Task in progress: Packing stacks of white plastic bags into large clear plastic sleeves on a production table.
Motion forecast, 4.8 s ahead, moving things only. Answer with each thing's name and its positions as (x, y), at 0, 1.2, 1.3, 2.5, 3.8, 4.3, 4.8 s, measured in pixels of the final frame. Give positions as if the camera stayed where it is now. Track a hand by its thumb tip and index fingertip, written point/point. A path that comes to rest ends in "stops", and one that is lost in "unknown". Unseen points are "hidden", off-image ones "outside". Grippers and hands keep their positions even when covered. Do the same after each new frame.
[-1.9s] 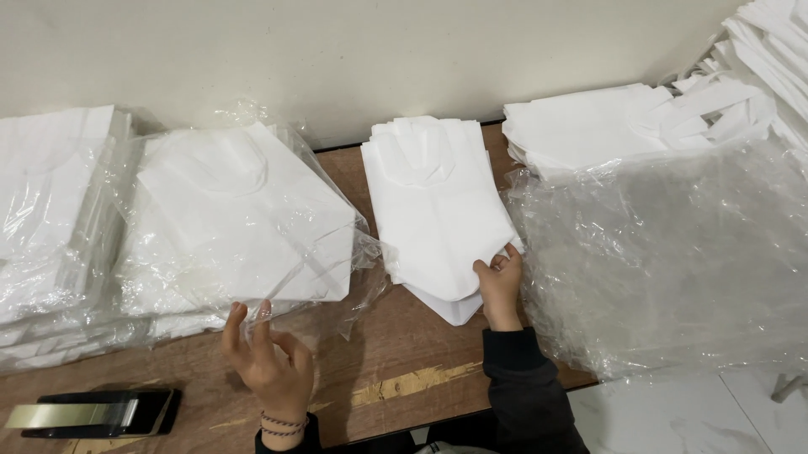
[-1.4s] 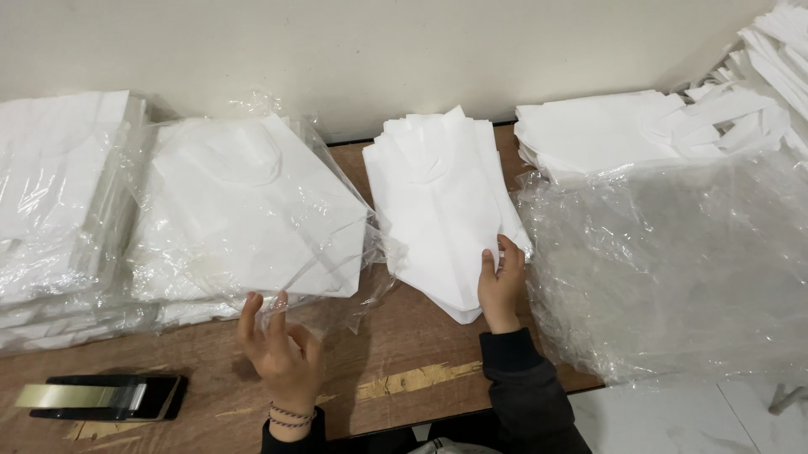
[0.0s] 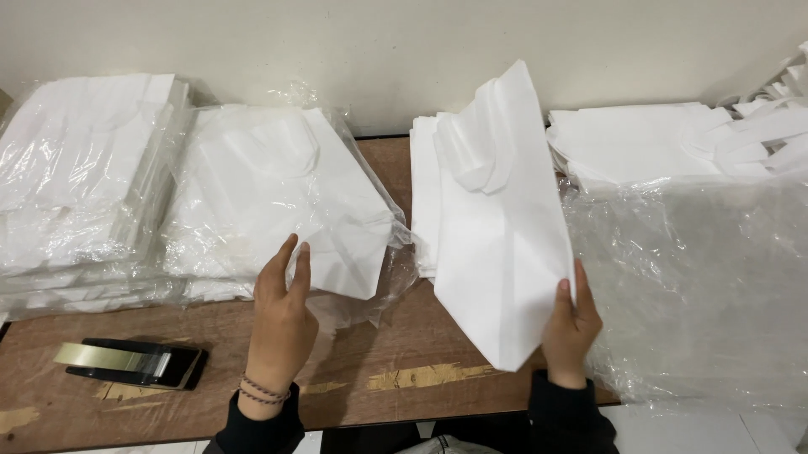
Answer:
clear plastic sleeve with white bags: (293, 214) (293, 211) (294, 211) (274, 216) (305, 228) (293, 238) (289, 240)
folded white bag with handles: (502, 221) (413, 348) (408, 348) (366, 292) (321, 217) (313, 218) (317, 223)
left hand: (284, 298)/(307, 247) (288, 295)/(318, 224) (289, 291)/(316, 222) (276, 319)/(338, 280) (321, 374)/(350, 320) (315, 384)/(343, 332) (318, 395)/(343, 344)
right hand: (564, 284)/(578, 262) (519, 401)/(483, 389) (510, 400)/(469, 398) (447, 334)/(446, 311) (379, 242)/(410, 222) (363, 242)/(385, 233) (378, 238)/(392, 225)

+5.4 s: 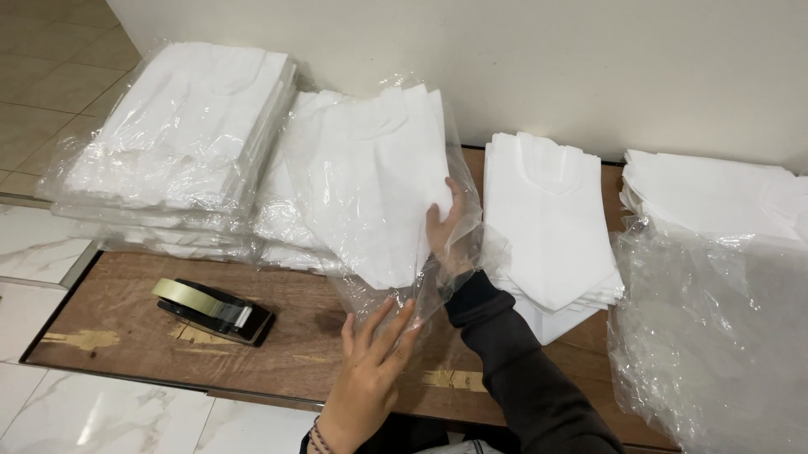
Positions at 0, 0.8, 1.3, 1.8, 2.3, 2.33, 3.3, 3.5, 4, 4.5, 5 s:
clear plastic sleeve with white bags: (383, 208) (391, 212) (395, 218) (386, 217) (387, 216) (385, 216) (386, 212) (388, 212) (395, 192) (328, 171) (336, 175)
folded white bag with handles: (381, 189) (390, 202) (393, 203) (386, 178) (382, 174) (381, 174) (384, 176) (385, 178) (379, 129) (327, 146) (332, 150)
left hand: (378, 365)/(421, 323) (398, 364)/(432, 316) (397, 370)/(434, 322) (394, 374)/(432, 330) (401, 350)/(429, 324) (400, 351)/(427, 324) (388, 351)/(408, 327) (392, 351)/(416, 327) (452, 352)/(452, 341) (375, 289)/(390, 279) (357, 304)/(372, 285)
right hand: (437, 206)/(447, 177) (440, 238)/(460, 235) (453, 231)/(472, 230) (443, 196)/(456, 176) (440, 201)/(444, 198) (437, 202)/(440, 201) (425, 212)/(446, 206) (420, 220)/(425, 217) (411, 163)/(415, 164) (386, 184)/(397, 172) (354, 201)/(383, 168)

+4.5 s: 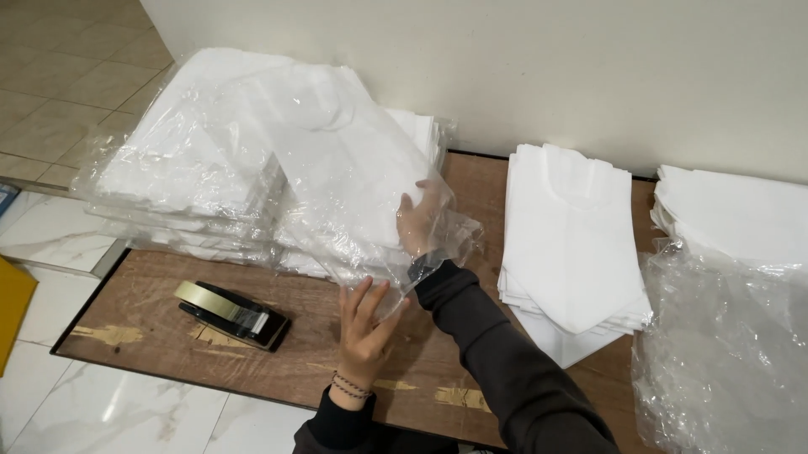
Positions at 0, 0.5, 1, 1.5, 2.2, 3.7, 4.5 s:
clear plastic sleeve with white bags: (347, 183) (355, 187) (359, 192) (367, 197) (364, 191) (397, 209) (405, 205)
folded white bag with handles: (347, 158) (354, 165) (356, 179) (379, 189) (369, 170) (466, 198) (466, 198)
folded white bag with handles: (572, 237) (572, 237) (572, 237) (572, 237) (572, 237) (571, 259) (591, 296)
left hand: (389, 307)/(405, 299) (371, 320)/(386, 303) (384, 315)/(399, 290) (384, 322)/(397, 288) (387, 332)/(399, 290) (398, 325)/(408, 290) (392, 307)/(414, 253)
right hand: (405, 196)/(417, 185) (372, 214)/(403, 180) (392, 223)/(405, 178) (396, 285)/(388, 254) (403, 266)/(399, 238) (596, 328)/(624, 306) (651, 383)/(657, 363)

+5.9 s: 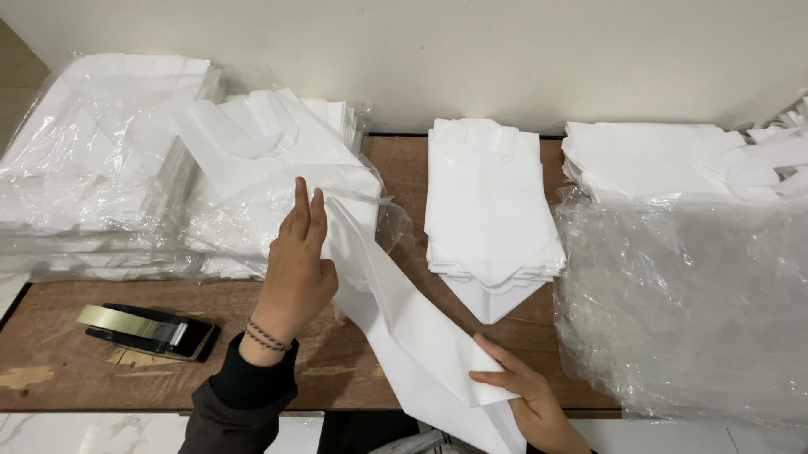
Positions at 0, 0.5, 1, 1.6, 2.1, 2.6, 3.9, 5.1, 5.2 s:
clear plastic sleeve with white bags: (284, 189) (283, 186) (281, 190) (280, 195) (288, 206) (289, 209) (276, 206) (280, 197) (283, 198)
folded white bag with handles: (417, 334) (414, 315) (375, 288) (360, 291) (329, 246) (302, 210) (271, 179) (281, 162) (282, 162)
left hand: (314, 258)/(319, 191) (313, 269)/(337, 211) (304, 311)/(337, 248) (286, 326)/(326, 284) (295, 342)/(318, 294) (314, 353)/(332, 307) (303, 375)/(318, 324) (321, 344)/(321, 322) (323, 344)/(321, 323)
right hand: (505, 386)/(471, 374) (500, 351)/(489, 329) (464, 336)/(460, 317) (437, 359)/(425, 342) (402, 305)/(384, 295) (361, 257)/(375, 234) (316, 223)/(352, 198) (323, 241)/(356, 221) (327, 245)/(360, 217)

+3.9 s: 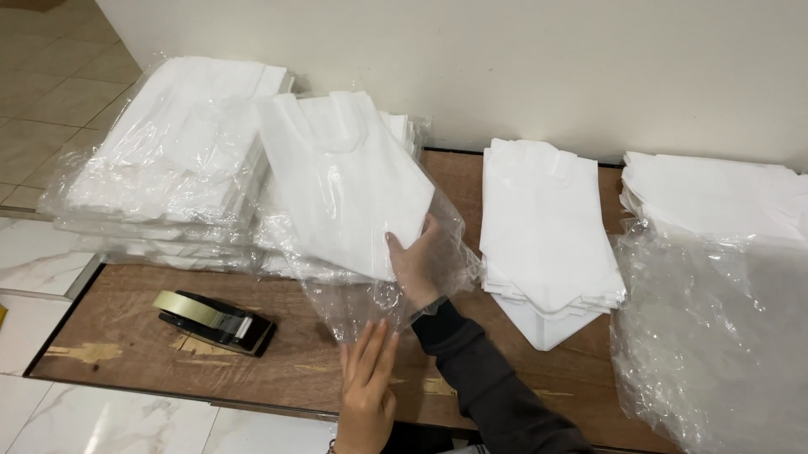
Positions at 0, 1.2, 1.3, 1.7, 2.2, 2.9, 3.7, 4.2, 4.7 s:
clear plastic sleeve with white bags: (360, 214) (357, 206) (359, 206) (364, 211) (371, 205) (378, 210) (390, 208) (379, 204) (372, 197)
folded white bag with handles: (347, 187) (354, 171) (358, 172) (384, 173) stops
folded white bag with handles: (547, 224) (547, 224) (547, 224) (547, 224) (547, 224) (552, 252) (539, 274) (553, 346) (492, 360)
left hand: (371, 384)/(396, 335) (383, 354)/(387, 332) (384, 354)/(386, 333) (382, 356)/(391, 335) (383, 353)/(388, 333) (383, 346)/(415, 335) (378, 307)/(406, 259) (406, 295)/(413, 227) (383, 294)/(394, 216)
right hand: (387, 234)/(422, 212) (390, 251)/(421, 234) (395, 256)/(426, 231) (479, 322)/(477, 302) (568, 277)/(580, 297) (583, 309)/(590, 289) (588, 330)/(607, 297) (659, 410)/(675, 407) (621, 447)/(619, 438)

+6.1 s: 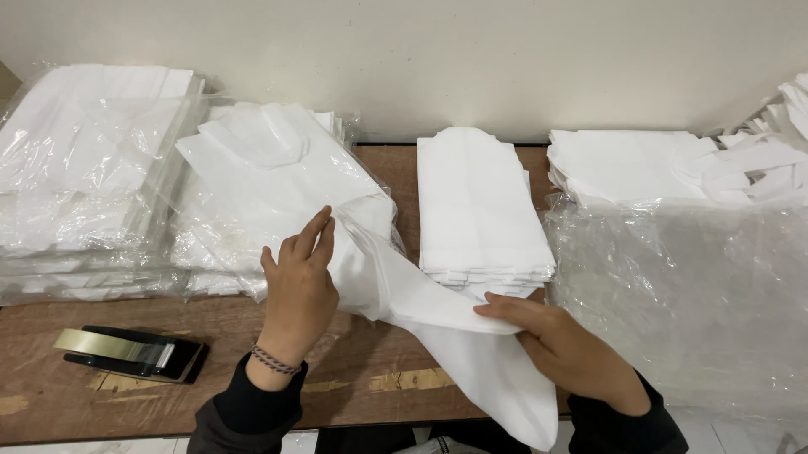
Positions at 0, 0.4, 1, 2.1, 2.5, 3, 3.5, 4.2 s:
clear plastic sleeve with white bags: (284, 195) (277, 196) (296, 206) (294, 208) (284, 214) (281, 227) (284, 232) (297, 238)
folded white bag with handles: (436, 322) (433, 310) (421, 283) (371, 302) (355, 294) (345, 326) (338, 302) (317, 257)
left hand: (311, 275)/(332, 224) (306, 298)/(356, 235) (284, 330)/(275, 292) (314, 352)/(304, 340) (300, 372)/(297, 364) (366, 354)/(351, 291) (345, 341)/(362, 296) (335, 354)/(346, 309)
right hand: (525, 333)/(476, 311) (518, 303)/(509, 289) (497, 340)/(490, 325) (437, 314)/(447, 285) (428, 310)/(435, 294) (418, 322)/(413, 319) (406, 298)/(411, 280) (389, 277)/(397, 245)

